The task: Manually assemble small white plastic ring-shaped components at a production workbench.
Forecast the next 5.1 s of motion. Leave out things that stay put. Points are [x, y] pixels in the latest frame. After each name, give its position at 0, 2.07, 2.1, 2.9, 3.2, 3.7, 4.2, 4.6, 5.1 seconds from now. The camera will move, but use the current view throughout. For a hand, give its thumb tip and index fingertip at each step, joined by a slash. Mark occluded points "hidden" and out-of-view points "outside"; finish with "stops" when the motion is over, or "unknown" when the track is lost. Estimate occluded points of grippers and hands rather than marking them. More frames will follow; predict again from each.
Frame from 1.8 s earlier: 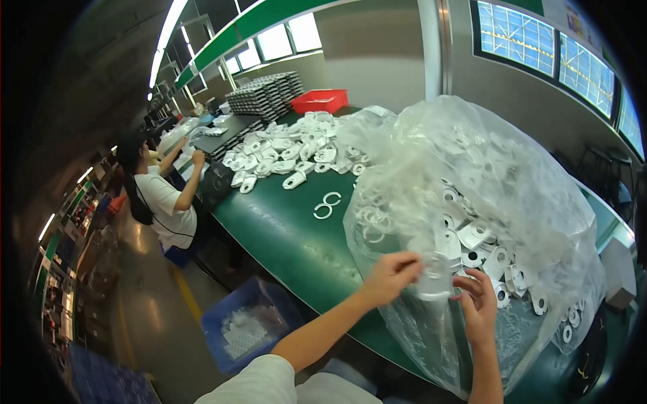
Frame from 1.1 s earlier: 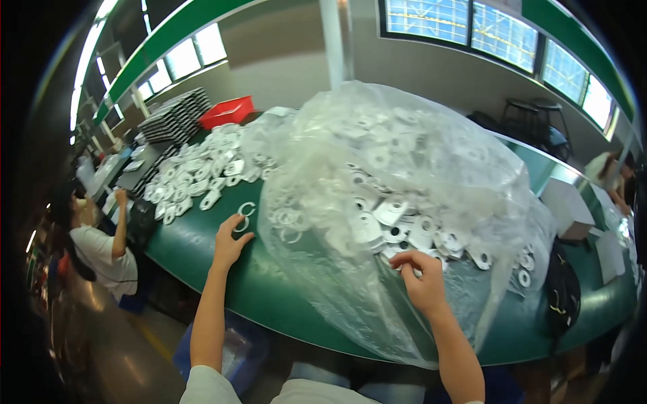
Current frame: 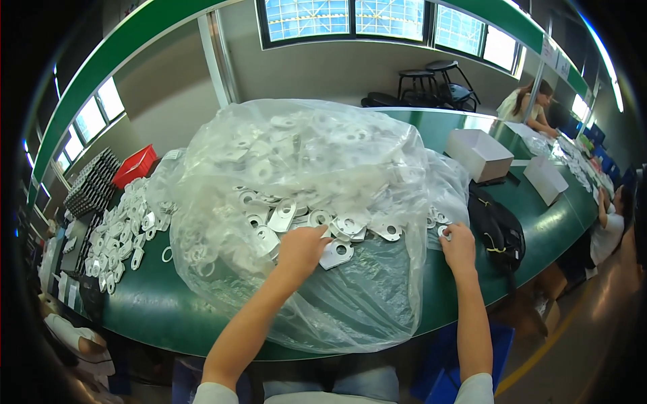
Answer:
white plastic housing with round hole: [337, 254] [313, 251] [314, 251] [315, 252] [320, 255] [321, 269] [323, 274] [314, 261] [322, 249]
white C-shaped plastic ring: hidden [284, 277] [283, 277] [282, 291] [289, 292] [294, 300] [296, 300] [289, 289] [277, 259]
round silver-white collar insert: [445, 233] [342, 221] [343, 221] [329, 241] [329, 248] [322, 259] [322, 262] [310, 251] [320, 238]
left hand: [330, 242]/[323, 233] [312, 278]/[299, 247] [311, 277]/[297, 245] [299, 262]/[318, 270] [303, 266]/[304, 282] [319, 283]/[322, 285] [326, 289]/[324, 293] [305, 259]/[306, 280] [276, 256]/[282, 241]
right hand: [444, 237]/[449, 233] [354, 215]/[346, 219] [356, 214]/[348, 218] [335, 226]/[330, 229] [328, 231]/[326, 234] [313, 247]/[319, 241] [307, 261]/[318, 254] [318, 242]/[309, 251] [332, 230]/[314, 237]

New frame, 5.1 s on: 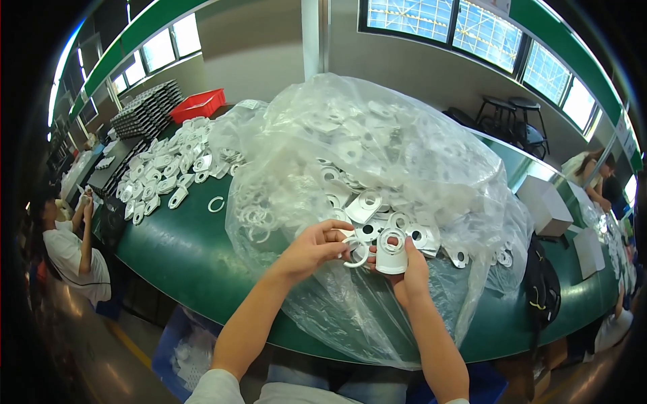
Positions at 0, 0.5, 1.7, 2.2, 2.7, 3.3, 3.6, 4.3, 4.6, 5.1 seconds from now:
white plastic housing with round hole: [391, 252] [377, 259] [359, 278] [357, 277] [368, 264] [370, 265] [371, 265] [366, 273] [367, 279] [371, 268]
white C-shaped plastic ring: [355, 252] [341, 246] [354, 262] [356, 262] [369, 253] stops
round silver-white collar insert: [392, 241] [377, 248] [355, 268] [356, 266] [370, 254] [370, 255] [370, 255] [368, 266] [367, 271] [370, 257]
left hand: [347, 247]/[355, 232] [343, 233]/[349, 226] [361, 254]/[358, 249] [361, 255]/[359, 247] [355, 242]/[359, 238] [358, 249]/[361, 246] [358, 249]/[361, 245] [361, 254]/[366, 243] [362, 259]/[365, 254] [363, 255]/[368, 244]
right hand: [408, 237]/[386, 238] [391, 244]/[370, 245] [370, 259]/[349, 260] [360, 274]/[349, 257] [370, 265]/[373, 231] [370, 267]/[366, 243] [368, 267]/[368, 243] [376, 254]/[364, 257] [375, 257]/[365, 271] [385, 250]/[367, 251]

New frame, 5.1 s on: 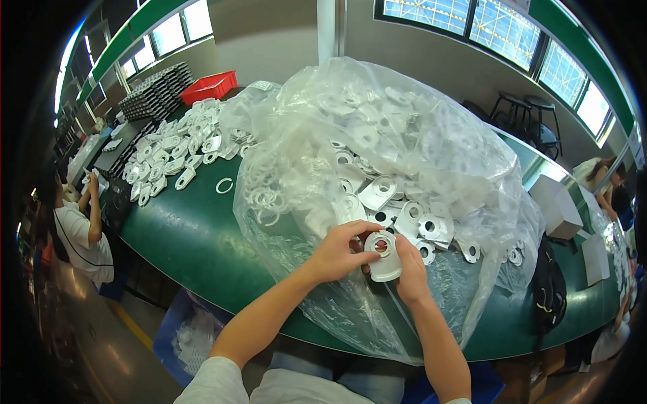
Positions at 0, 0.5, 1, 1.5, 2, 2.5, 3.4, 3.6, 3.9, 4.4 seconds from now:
white plastic housing with round hole: [383, 257] [383, 255] [241, 242] [172, 197] stops
white plastic housing with round hole: hidden hidden hidden hidden [413, 251] [413, 251] [397, 273] [396, 272] [404, 256] [395, 237]
white C-shaped plastic ring: [381, 245] [381, 243] [239, 234] hidden hidden hidden hidden hidden hidden hidden
white C-shaped plastic ring: [224, 186] [224, 186] [224, 186] [224, 186] [222, 177] [267, 199] [394, 259] [392, 257] [388, 247] [341, 217]
round silver-white collar insert: [381, 245] [381, 243] [239, 234] hidden hidden hidden hidden hidden hidden hidden
round silver-white collar insert: hidden hidden hidden hidden hidden [502, 264] [415, 273] [411, 274] [416, 252] [400, 230]
left hand: [375, 243]/[380, 232] [370, 248]/[381, 228] [227, 236]/[233, 225] [224, 202]/[216, 187] [218, 182]/[215, 177] [333, 213]/[350, 207] [391, 289]/[392, 260] [391, 290]/[392, 260] [399, 278]/[396, 246] [353, 243]/[353, 221]
right hand: [398, 239]/[378, 239] [384, 262]/[379, 236] [380, 252]/[370, 241] [393, 236]/[383, 236] [515, 263]/[512, 260] [497, 265]/[500, 261] [417, 289]/[421, 276] [417, 289]/[421, 271] [415, 280]/[416, 259] [405, 243]/[389, 240]

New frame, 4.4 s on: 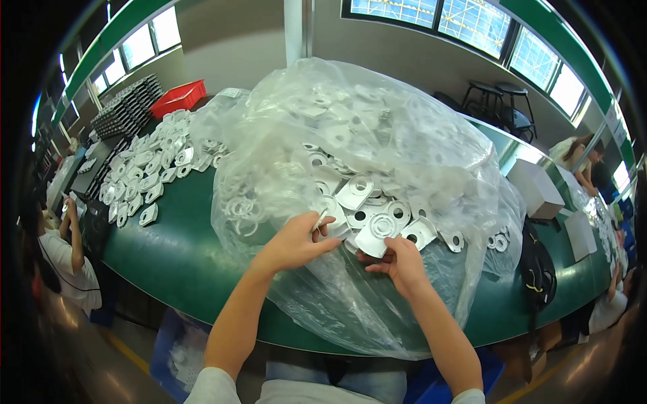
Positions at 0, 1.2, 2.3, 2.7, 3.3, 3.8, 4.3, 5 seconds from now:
white plastic housing with round hole: [377, 234] [356, 258] [358, 261] [361, 260] [361, 259] [366, 258] [364, 263] [365, 269]
white C-shaped plastic ring: [320, 220] [341, 227] [359, 249] [364, 249] [364, 247] [368, 245] [366, 248] hidden
round silver-white collar insert: [382, 226] [357, 249] [359, 250] [362, 249] [363, 248] [366, 246] [366, 252] [365, 259]
left hand: [335, 245]/[334, 223] [334, 224]/[333, 223] [352, 243]/[350, 234] [351, 245]/[354, 234] [353, 243]/[355, 239] [355, 241]/[357, 241] [360, 249]/[366, 237] [362, 249]/[365, 242]
right hand: [388, 239]/[372, 238] [367, 258]/[356, 248] [359, 262]/[357, 244] [361, 261]/[360, 245] [363, 260]/[363, 243] [367, 255]/[362, 243] [371, 248]/[357, 249] [373, 249]/[364, 258]

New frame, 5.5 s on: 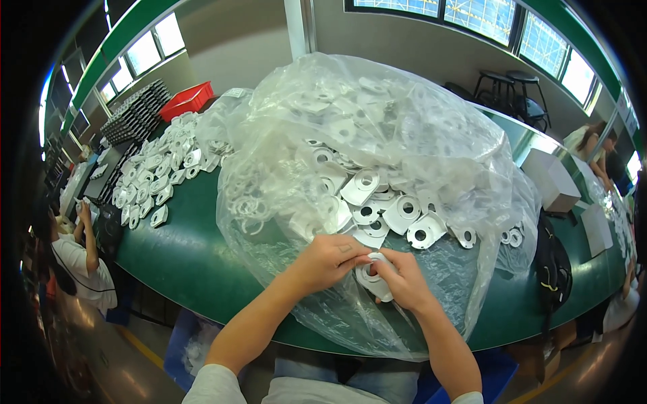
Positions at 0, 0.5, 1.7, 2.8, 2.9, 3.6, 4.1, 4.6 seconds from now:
white plastic housing with round hole: [376, 279] [376, 260] [378, 250] [186, 235] [180, 206] [183, 189] stops
white C-shaped plastic ring: hidden hidden [378, 239] [178, 231] hidden hidden hidden hidden
round silver-white collar insert: [373, 270] hidden [378, 239] [178, 231] hidden hidden hidden hidden
left hand: [366, 262]/[369, 253] [367, 258]/[374, 249] [367, 254]/[374, 235] [177, 237]/[179, 235] [177, 224]/[174, 220] [258, 196]/[252, 182] [237, 191]/[236, 189] [300, 184]/[300, 172]
right hand: [376, 262]/[372, 272] [383, 261]/[382, 255] [384, 255]/[376, 234] [377, 256]/[370, 245] [383, 252]/[375, 246] [400, 243]/[392, 241] [375, 197]/[384, 191] [506, 241]/[507, 238]

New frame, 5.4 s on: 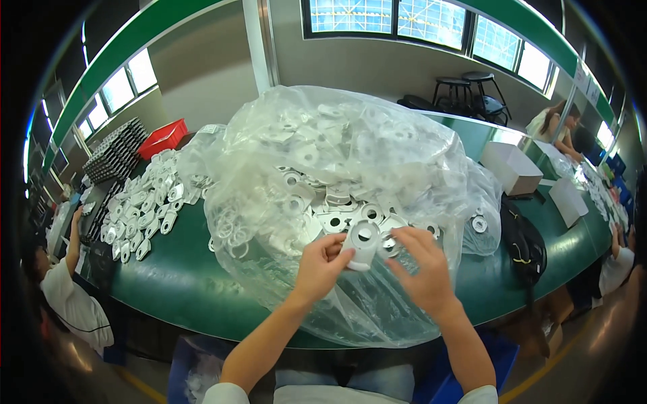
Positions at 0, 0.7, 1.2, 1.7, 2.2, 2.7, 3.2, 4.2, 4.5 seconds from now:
white plastic housing with round hole: [361, 245] [354, 275] [353, 265] [332, 266] [325, 270] [328, 266] [327, 260] [330, 255] [330, 254]
white C-shaped plastic ring: hidden [206, 246] [206, 246] [208, 244] [196, 241] [201, 220] [305, 215] [322, 239] [322, 239]
round silver-white collar insert: [389, 244] [347, 266] [332, 259] [315, 258] [310, 261] [316, 256] [320, 248] [324, 242] [324, 242]
left hand: [351, 248]/[352, 236] [337, 286]/[342, 271] [227, 263]/[224, 256] [221, 252]/[206, 226] [193, 237]/[199, 238] [197, 224]/[201, 222] [293, 219]/[297, 218] [312, 244]/[314, 243] [311, 243]/[311, 241]
right hand: [395, 259]/[401, 229] [354, 272]/[354, 245] [337, 259]/[329, 263] [320, 257]/[312, 262] [316, 260]/[309, 265] [321, 256]/[313, 261] [333, 242]/[318, 250] [333, 244]/[321, 243] [327, 250]/[320, 244]

